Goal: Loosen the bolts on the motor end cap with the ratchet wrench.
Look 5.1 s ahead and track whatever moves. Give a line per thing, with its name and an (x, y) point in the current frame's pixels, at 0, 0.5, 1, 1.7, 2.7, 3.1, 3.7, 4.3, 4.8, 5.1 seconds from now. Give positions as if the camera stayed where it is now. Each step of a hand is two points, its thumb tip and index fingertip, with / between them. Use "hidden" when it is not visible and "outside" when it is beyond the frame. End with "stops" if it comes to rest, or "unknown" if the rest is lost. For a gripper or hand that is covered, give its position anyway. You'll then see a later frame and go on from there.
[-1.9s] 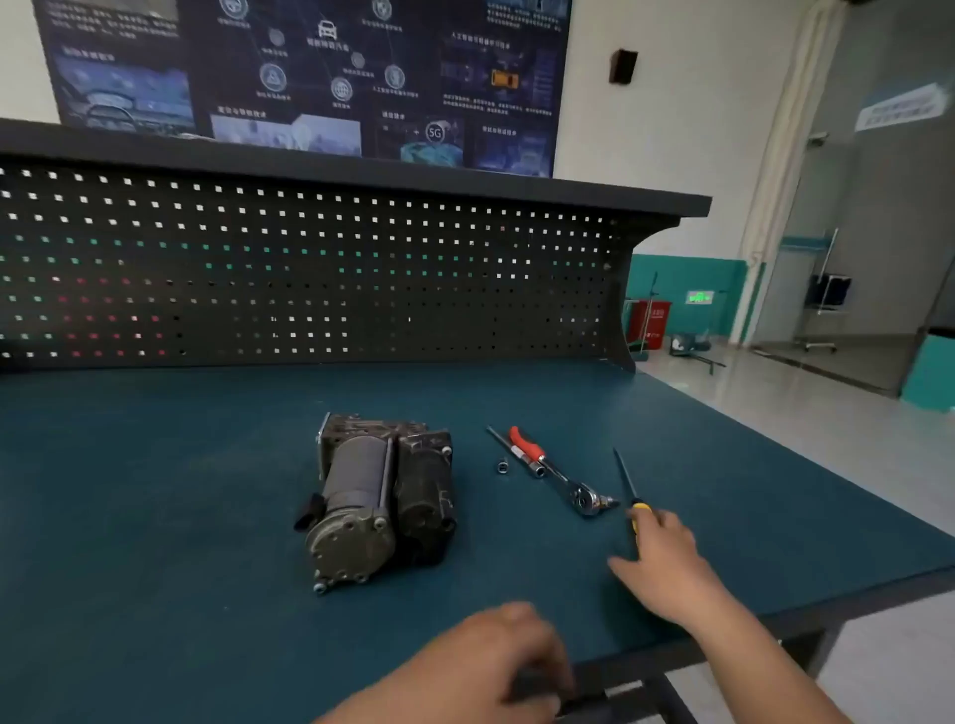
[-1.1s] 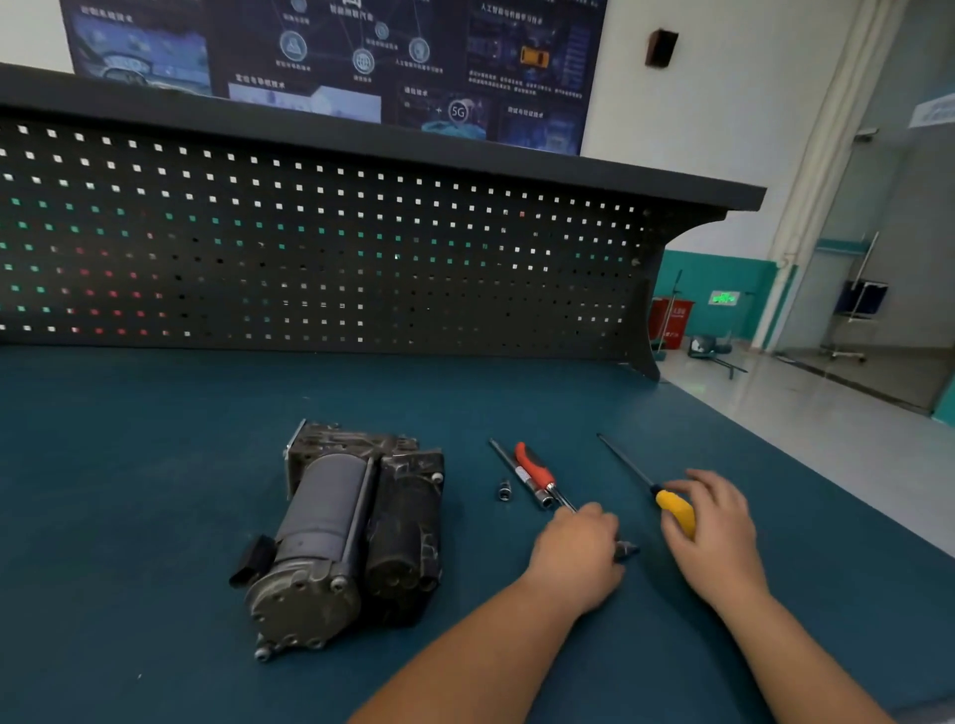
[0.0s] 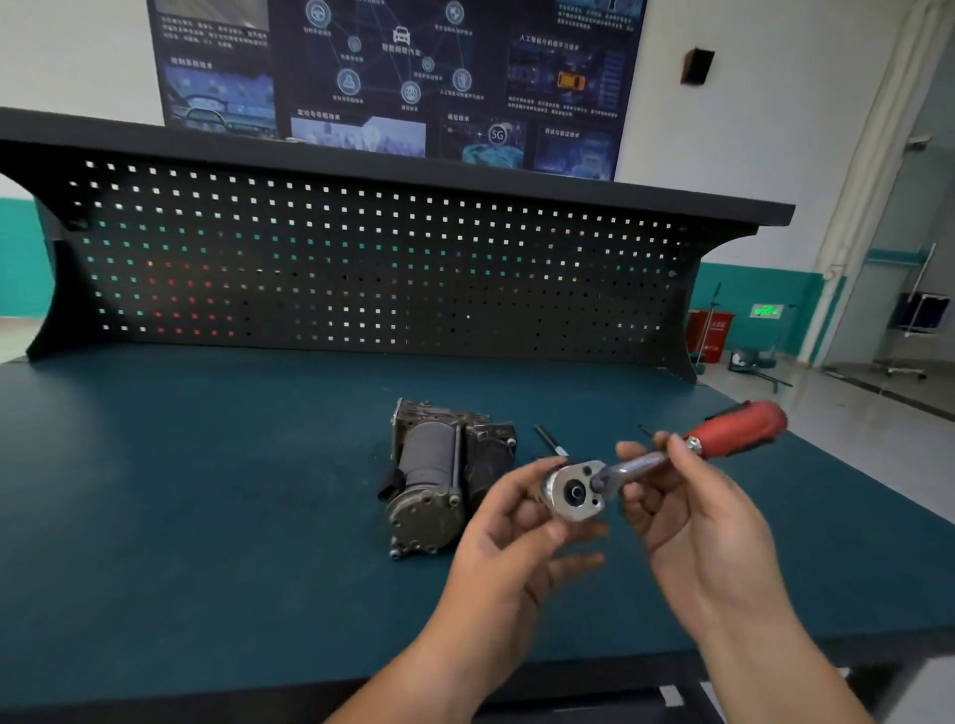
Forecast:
ratchet wrench with red handle: (664, 455) (628, 607) (558, 690) (553, 626) (541, 584) (540, 580) (538, 572) (536, 555) (540, 579) (552, 558)
left hand: (563, 527)/(566, 469) (517, 556)/(549, 519) (467, 664)/(491, 574) (414, 495)/(421, 460) (452, 509)/(454, 489) stops

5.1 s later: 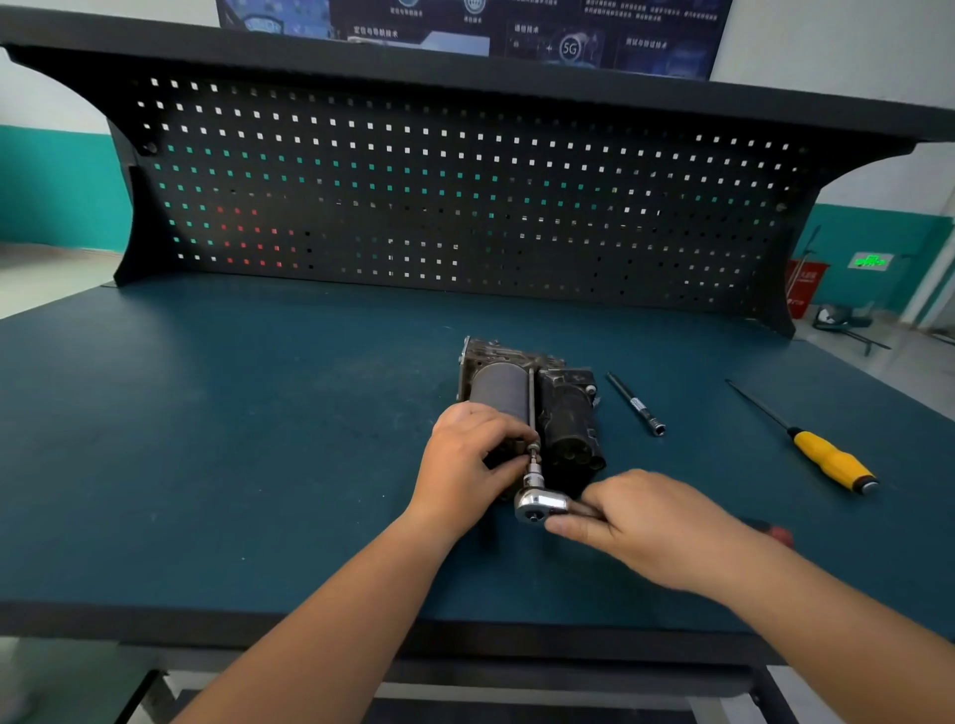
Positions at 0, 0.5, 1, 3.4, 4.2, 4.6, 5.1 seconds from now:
ratchet wrench with red handle: (649, 521) (663, 489) (668, 473) (450, 389) (644, 526) (647, 416) (460, 388)
left hand: (529, 456)/(530, 435) (526, 456)/(531, 435) (498, 473)/(512, 506) (517, 485)/(527, 476) (542, 461)/(566, 479) (543, 464)/(559, 479) (538, 475)/(552, 482)
right hand: (544, 528)/(606, 536) (538, 510)/(622, 508) (539, 504)/(625, 495) (377, 373)/(427, 399) (695, 496)/(684, 518) (631, 353)/(644, 388) (396, 361)/(430, 388)

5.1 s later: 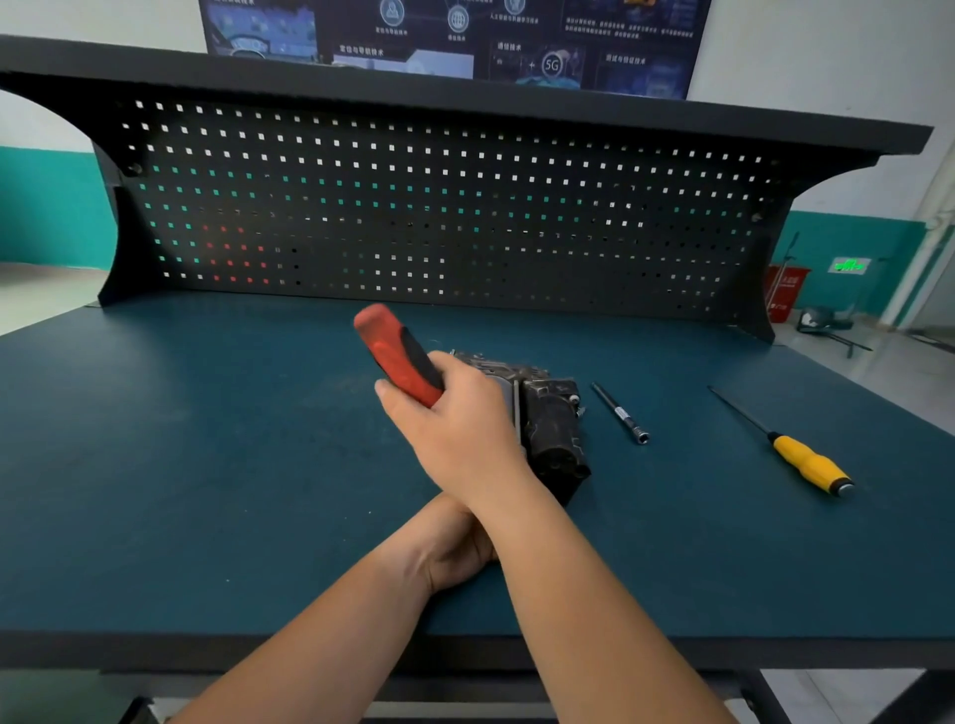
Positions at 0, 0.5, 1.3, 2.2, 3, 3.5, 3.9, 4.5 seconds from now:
ratchet wrench with red handle: (440, 405) (646, 497) (495, 384) (616, 539) (446, 409) (646, 476) (638, 531) (475, 397)
right hand: (377, 379)/(410, 405) (690, 448)/(680, 472) (437, 347)/(464, 368) (650, 506)/(659, 536) (390, 379)/(422, 406) (655, 419)/(668, 453) (667, 490)/(670, 515) (420, 360)/(447, 393)

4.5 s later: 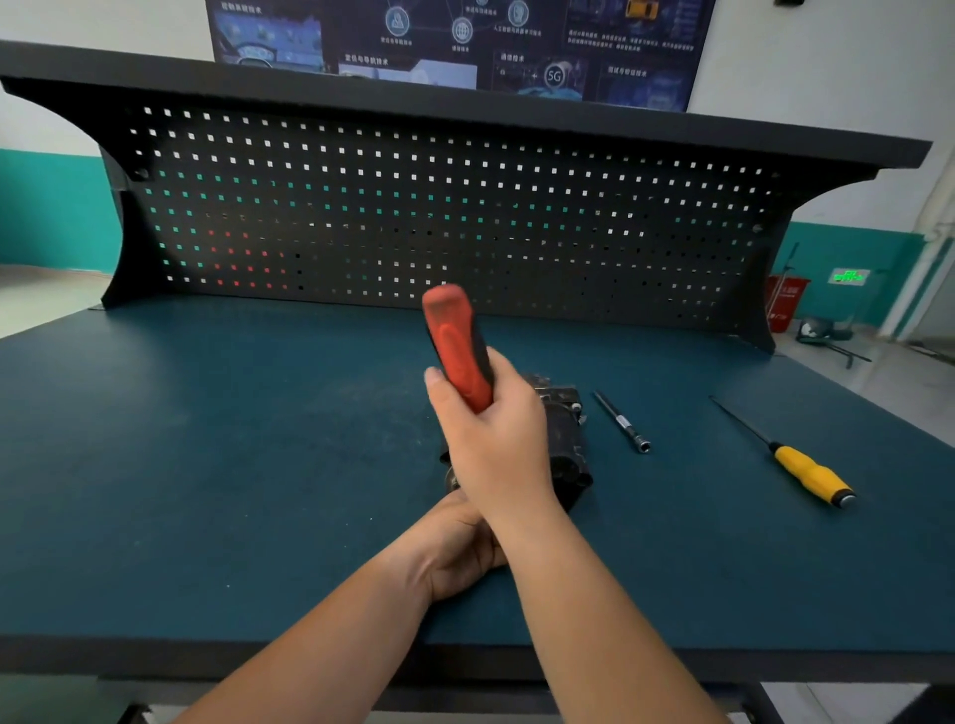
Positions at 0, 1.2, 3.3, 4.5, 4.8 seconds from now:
ratchet wrench with red handle: (480, 405) (643, 469) (481, 398) (464, 400) (626, 445)
right hand: (426, 367)/(453, 400) (689, 385)/(691, 417) (423, 344)/(452, 376) (406, 333)/(439, 366) (655, 358)/(664, 386)

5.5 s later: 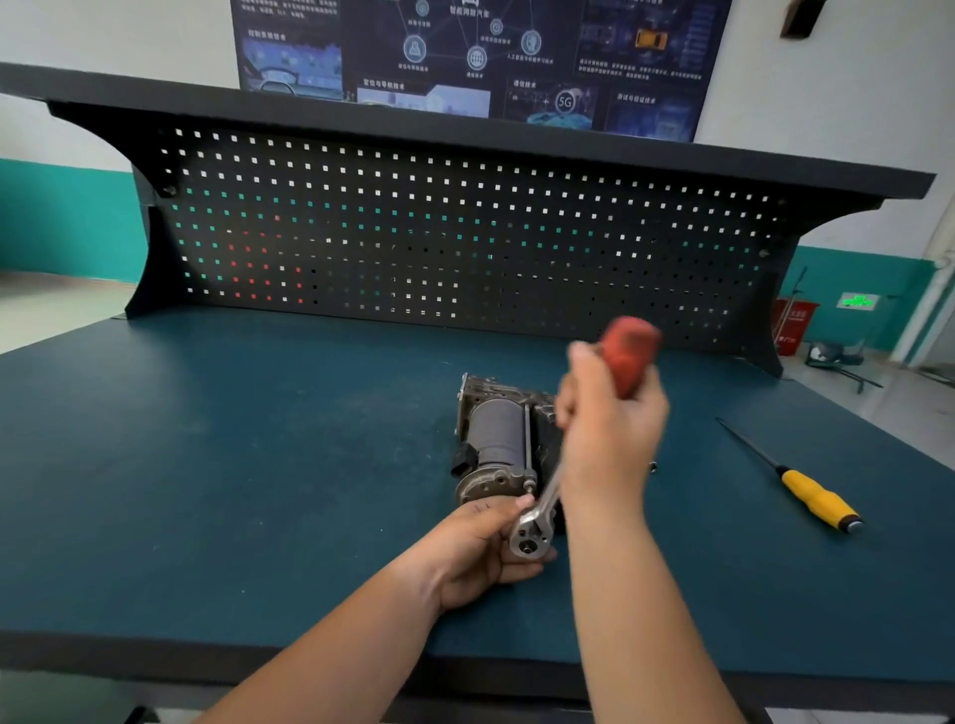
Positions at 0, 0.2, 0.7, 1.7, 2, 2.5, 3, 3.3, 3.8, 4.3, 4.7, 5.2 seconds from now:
ratchet wrench with red handle: (583, 436) (474, 422) (649, 493) (488, 418) (650, 491) (648, 479) (499, 411) (630, 461) (654, 507) (498, 425) (646, 544) (559, 433)
left hand: (536, 501)/(550, 517) (537, 521)/(548, 521) (535, 503)/(553, 518) (541, 521)/(548, 523) (535, 511)/(553, 516) (533, 507)/(557, 511) (544, 522)/(548, 527) (533, 496)/(554, 511) (536, 502)/(556, 513) (546, 522)/(547, 522) (536, 503)/(556, 516) (537, 502)/(551, 521)
right hand: (572, 348)/(586, 362) (410, 359)/(447, 392) (703, 417)/(705, 444) (435, 357)/(468, 385) (692, 412)/(703, 439) (681, 407)/(695, 430) (447, 346)/(479, 373) (650, 382)/(661, 396) (702, 446)/(707, 477) (446, 376)/(460, 372) (708, 503)/(702, 527) (519, 358)/(533, 361)

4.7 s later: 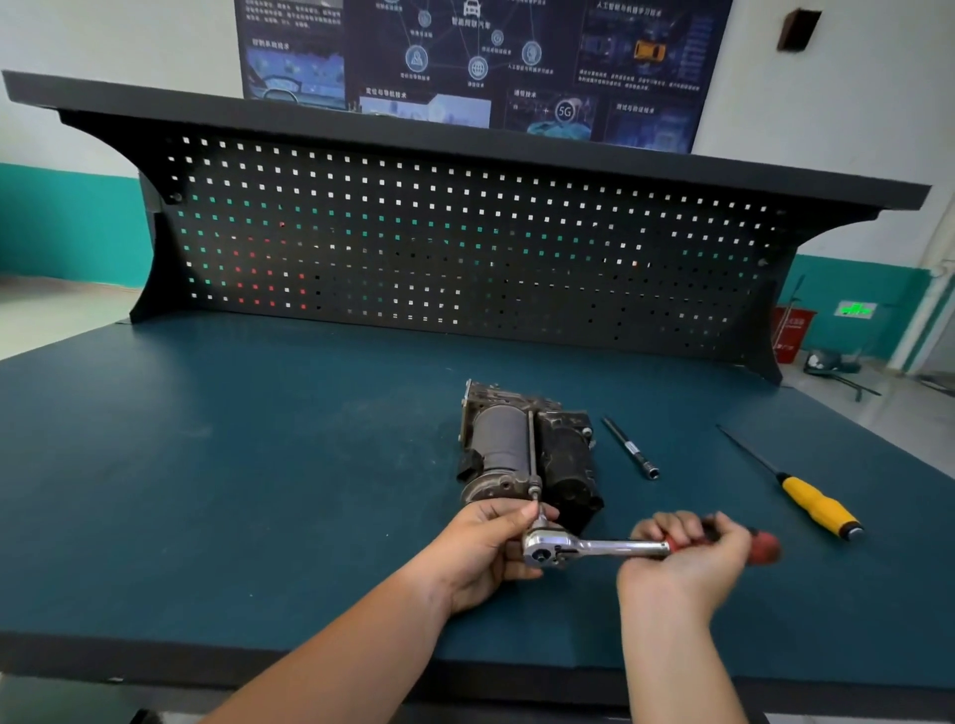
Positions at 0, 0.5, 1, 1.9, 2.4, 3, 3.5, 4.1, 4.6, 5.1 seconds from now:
ratchet wrench with red handle: (651, 549) (567, 439) (599, 449) (500, 432) (664, 515) (587, 437) (546, 429) (651, 486) (478, 450) (665, 530)
left hand: (542, 509)/(562, 522) (543, 508)/(556, 526) (546, 518)/(559, 529) (557, 533)/(556, 531) (541, 513)/(555, 528) (543, 511)/(558, 525) (540, 526)/(550, 539) (541, 514)/(560, 527) (542, 529)/(553, 527) (543, 520)/(558, 531)
right hand: (712, 509)/(707, 532) (529, 365)/(543, 369) (591, 369)/(602, 375) (437, 380)/(474, 409) (710, 451)/(711, 478) (559, 356)/(570, 374) (503, 359)/(514, 386) (667, 421)/(687, 425) (428, 415)/(438, 418) (710, 476)/(718, 485)

